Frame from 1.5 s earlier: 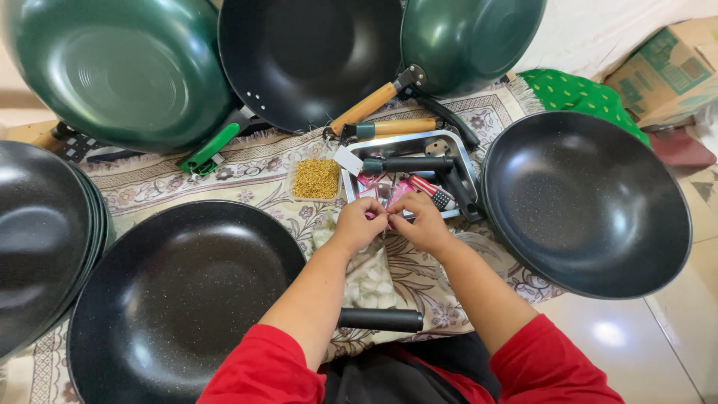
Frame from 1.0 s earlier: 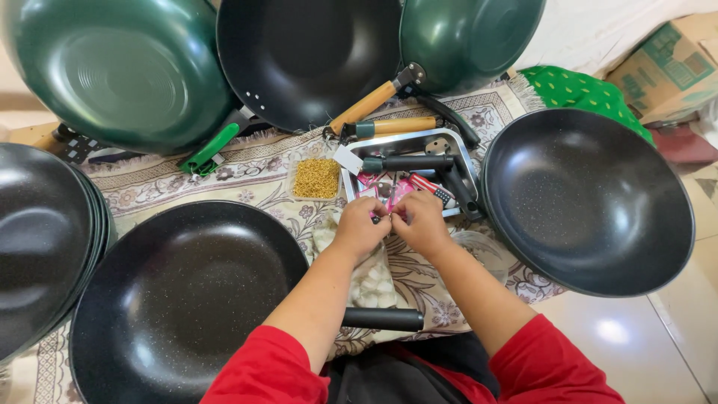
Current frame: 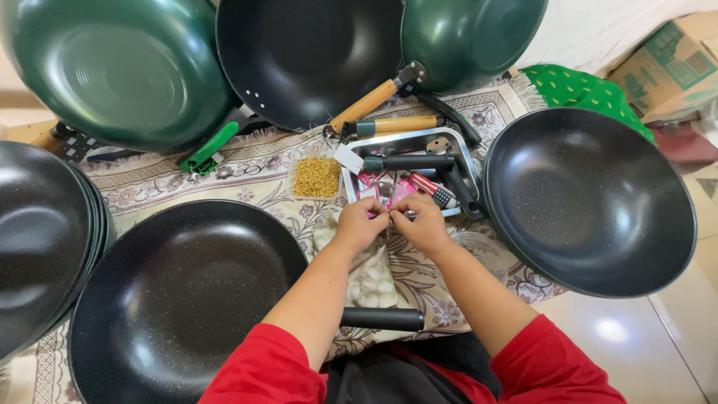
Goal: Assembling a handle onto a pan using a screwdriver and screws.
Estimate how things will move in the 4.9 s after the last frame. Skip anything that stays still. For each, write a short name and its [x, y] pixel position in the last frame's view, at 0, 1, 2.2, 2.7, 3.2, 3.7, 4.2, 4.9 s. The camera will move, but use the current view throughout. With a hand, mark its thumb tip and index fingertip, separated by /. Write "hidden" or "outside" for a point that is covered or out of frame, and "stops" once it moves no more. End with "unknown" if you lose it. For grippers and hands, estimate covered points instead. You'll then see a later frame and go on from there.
long metal eye bolt: [389, 210] [397, 218] [417, 179] [410, 188] [414, 207] [357, 206] [374, 237] [397, 211]
left hand: [389, 217]/[387, 214] [371, 208]/[371, 206] [338, 196]/[334, 191] [358, 204]/[357, 187] [389, 224]/[392, 204] [333, 219]/[339, 212] [347, 240]/[346, 241] [364, 235]/[365, 234]
right hand: [393, 212]/[393, 210] [391, 223]/[393, 212] [420, 182]/[420, 179] [473, 183]/[469, 185] [461, 197]/[456, 196] [458, 156]/[449, 151] [431, 171]/[421, 169] [422, 193]/[412, 187]

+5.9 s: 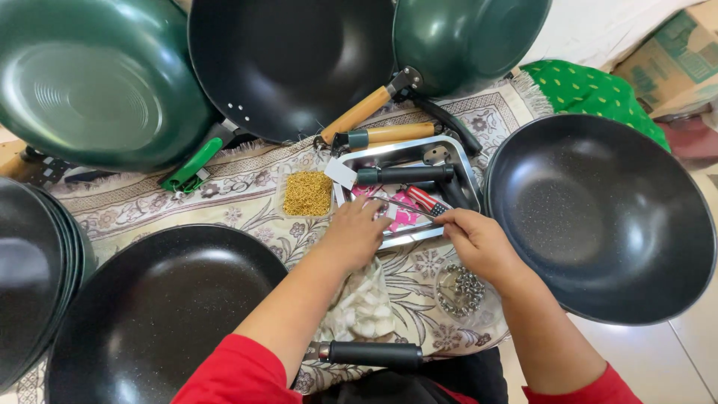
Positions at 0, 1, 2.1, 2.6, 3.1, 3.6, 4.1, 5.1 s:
long metal eye bolt: [406, 208] [402, 182] [401, 179] [420, 208] [416, 256] [409, 302] [398, 330] [443, 334]
dark green handle end cap: [357, 139] [357, 139] [356, 146] [354, 196] [346, 241] [375, 301] [377, 337] [489, 340]
left hand: [382, 235]/[386, 222] [362, 237]/[355, 225] [351, 153]/[358, 136] [349, 209]/[360, 182] [341, 253]/[356, 228] [370, 316]/[383, 283] [378, 352]/[387, 319] [381, 368]/[379, 346]
right hand: [448, 226]/[437, 221] [439, 204]/[429, 196] [435, 193]/[428, 185] [468, 216]/[459, 208] [465, 260]/[455, 254] [431, 308]/[422, 300] [403, 337]/[394, 325] [503, 352]/[500, 328]

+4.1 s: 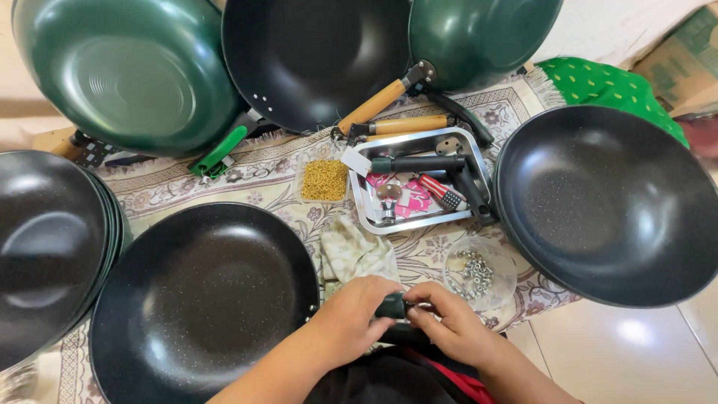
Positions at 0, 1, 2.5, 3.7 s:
long metal eye bolt: [411, 304] [454, 310] [490, 314] [471, 324]
dark green handle end cap: [390, 306] [500, 319] [533, 320] [445, 332]
left hand: [391, 322]/[400, 291] [394, 336]/[393, 315] [402, 319]/[411, 296] [395, 329]/[404, 318]
right hand: [415, 311]/[407, 299] [511, 327]/[510, 304] [547, 324]/[543, 306] [460, 328]/[459, 310]

